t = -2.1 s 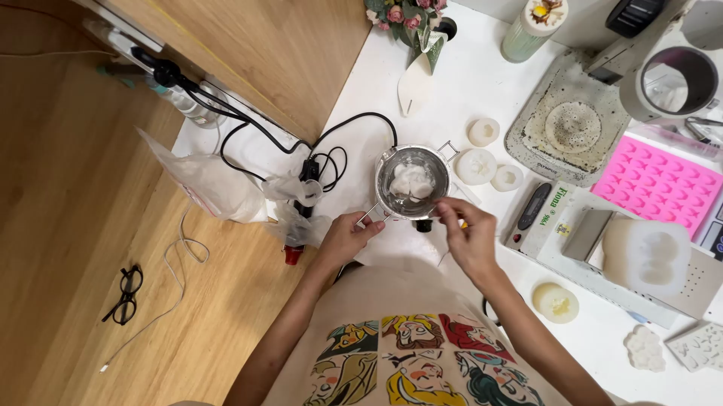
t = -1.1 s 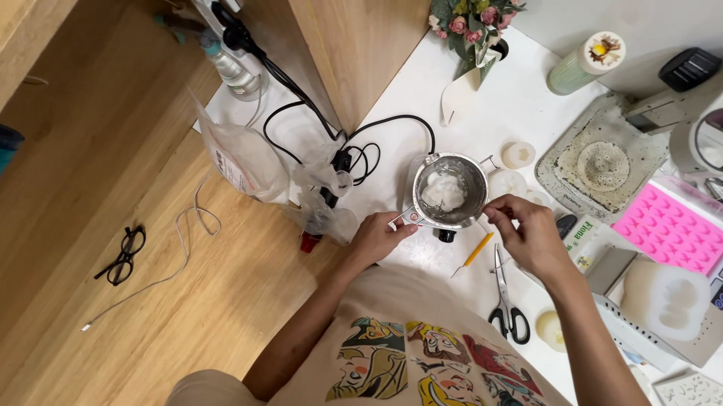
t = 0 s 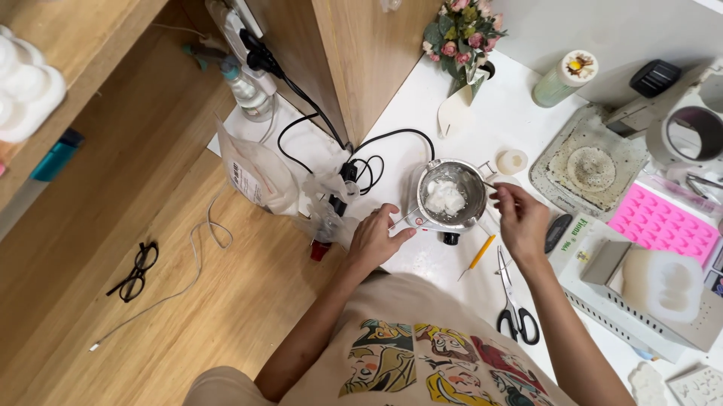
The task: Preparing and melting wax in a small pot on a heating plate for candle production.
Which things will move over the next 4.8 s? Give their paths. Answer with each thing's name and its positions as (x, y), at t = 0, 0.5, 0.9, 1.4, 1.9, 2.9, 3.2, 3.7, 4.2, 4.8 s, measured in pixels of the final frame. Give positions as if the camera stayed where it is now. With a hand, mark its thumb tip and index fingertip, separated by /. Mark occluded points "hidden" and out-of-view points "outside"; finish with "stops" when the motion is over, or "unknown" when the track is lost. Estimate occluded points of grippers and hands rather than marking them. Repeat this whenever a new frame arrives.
small gold metal spoon: (485, 183) (474, 194) (487, 194) (507, 216) stops
clear plastic glove: (330, 226) (330, 226) (330, 226) (338, 235) (357, 265) outside outside outside outside outside
left hand: (414, 232)/(395, 212) (383, 262)/(370, 243) (387, 279)/(376, 263) (335, 245)/(323, 231) (322, 256)/(321, 257) (460, 381)/(454, 369) (495, 394)/(489, 378) outside (563, 399)/(547, 378) (476, 363)/(466, 353)
right hand: (501, 190)/(495, 185) (483, 197)/(479, 192) (495, 197)/(492, 191) (518, 242)/(535, 225) (404, 322)/(425, 273) outside outside outside outside outside

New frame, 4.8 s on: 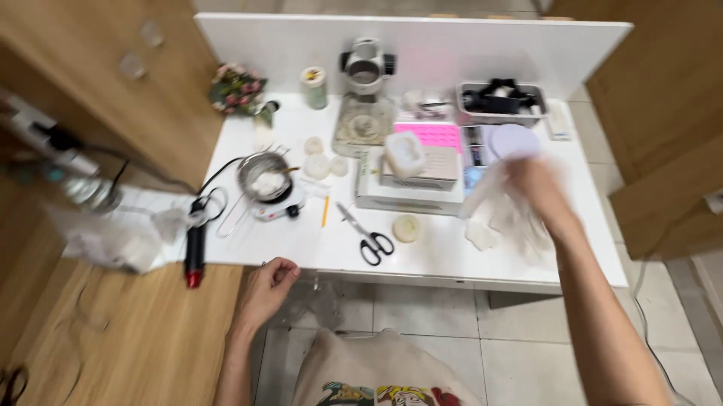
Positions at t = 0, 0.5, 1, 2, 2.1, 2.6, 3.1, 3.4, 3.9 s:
clear plastic glove: (511, 209) (378, 132) (263, 270) (176, 259) (167, 263) (191, 228) (219, 233) (188, 226) (156, 219)
left hand: (297, 271)/(294, 272) (249, 298)/(248, 297) (258, 269)/(259, 267) (208, 280)/(183, 266) (211, 294)/(204, 286) (217, 263)/(207, 238) (243, 266)/(248, 264) (221, 251)/(230, 244) (199, 237)/(211, 236)
right hand: (437, 259)/(430, 255) (411, 156)/(410, 163) (288, 268)/(287, 271) (240, 246)/(244, 238) (233, 246)/(239, 236) (226, 255)/(240, 255) (198, 261)/(215, 267) (194, 270)/(206, 262) (195, 303)/(198, 299)

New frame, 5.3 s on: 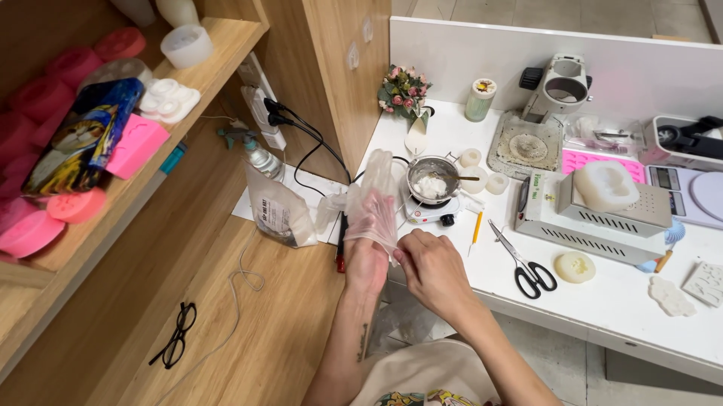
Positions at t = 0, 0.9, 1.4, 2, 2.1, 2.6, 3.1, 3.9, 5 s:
clear plastic glove: (374, 205) (383, 213) (380, 203) (413, 209) (420, 214) (419, 197) (413, 215) (323, 314) (361, 259)
left hand: (372, 217)/(376, 194) (348, 212)/(380, 187) (352, 206)/(369, 181) (384, 198)/(412, 188) (390, 199)/(426, 192) (434, 203)/(434, 174) (432, 238)/(431, 203) (339, 305)/(339, 296) (349, 256)/(365, 233)
right hand: (400, 251)/(406, 253) (432, 224)/(445, 222) (376, 263)/(386, 266) (388, 269)/(411, 274) (394, 269)/(406, 272) (401, 253)/(430, 232) (415, 242)/(419, 237) (454, 224)/(460, 231) (354, 314)/(361, 298)

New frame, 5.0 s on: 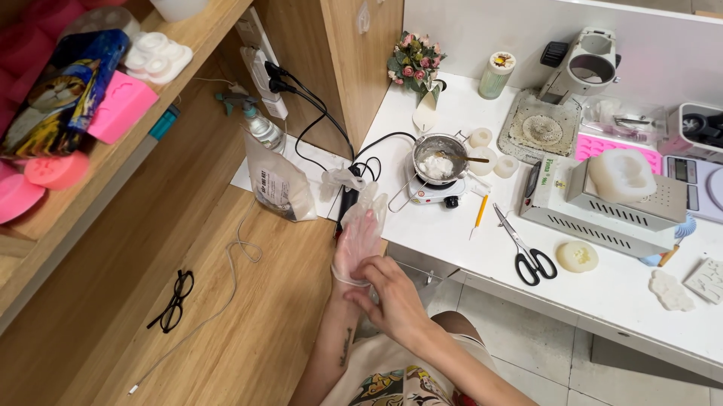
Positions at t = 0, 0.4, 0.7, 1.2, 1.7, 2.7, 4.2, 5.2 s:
clear plastic glove: (360, 237) (373, 234) (336, 242) (332, 255) (452, 248) outside outside outside
left hand: (348, 232)/(365, 209) (359, 232)/(372, 214) (324, 229)/(337, 207) (324, 238)/(342, 223) (456, 231)/(474, 229) outside outside outside
right hand: (351, 295)/(360, 278) (365, 274)/(370, 278) (402, 294)/(381, 258) (512, 178)/(500, 183) (624, 295)/(613, 267) outside outside outside

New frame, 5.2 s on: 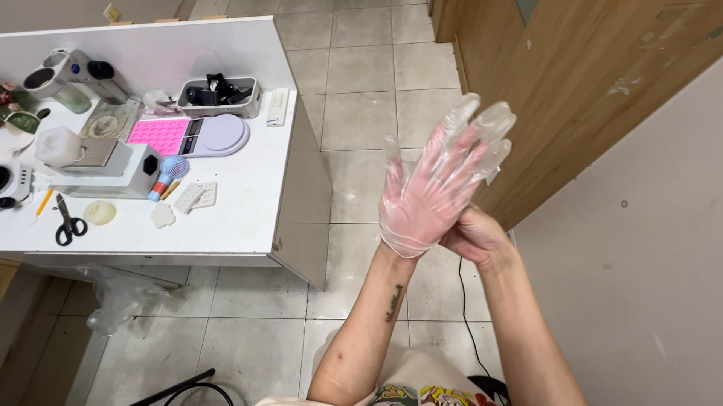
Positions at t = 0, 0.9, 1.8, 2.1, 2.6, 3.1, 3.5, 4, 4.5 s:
clear plastic glove: (435, 184) (430, 188) (387, 177) (352, 187) (373, 214) (382, 243) (385, 271) (297, 276) (191, 304)
left hand: (384, 147)/(446, 117) (375, 148)/(445, 133) (343, 145)/(378, 107) (315, 170)/(345, 140) (349, 195)/(378, 185) (369, 226)/(392, 215) (382, 236)/(405, 226) (329, 273)/(324, 242) (237, 303)/(219, 271)
right hand: (443, 194)/(425, 188) (447, 196)/(450, 201) (386, 199)/(367, 193) (371, 230)/(376, 223) (359, 246)/(363, 246) (375, 286)/(372, 269) (356, 331)/(351, 323) (289, 312)/(299, 303) (179, 337)/(188, 320)

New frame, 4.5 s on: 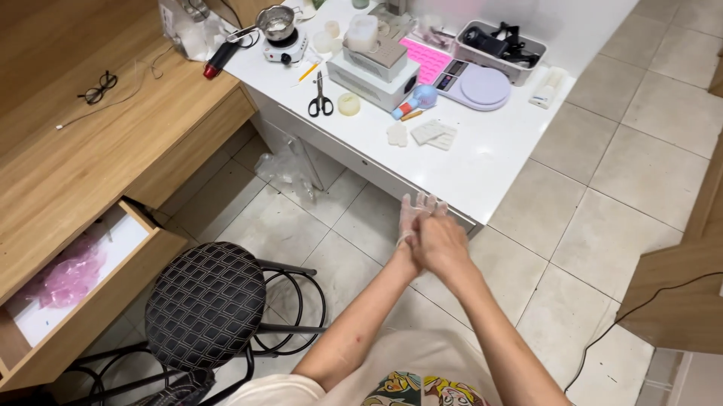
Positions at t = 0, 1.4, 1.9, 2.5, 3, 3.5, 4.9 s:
clear plastic glove: (418, 214) (318, 75) (318, 81) (293, 57) (260, 39) (211, 42) outside
clear plastic glove: hidden (213, 33) (213, 33) (213, 33) (213, 33) (213, 33) outside
left hand: (445, 237)/(444, 200) (306, 61)/(322, 60) (303, 68)/(313, 73) (245, 30)/outside outside outside outside
right hand: (411, 237)/(420, 227) (324, 87)/(326, 86) (340, 89)/(333, 83) (323, 51)/(307, 64) (241, 56)/(235, 64) (205, 92)/(202, 98) (319, 41)/(315, 51)

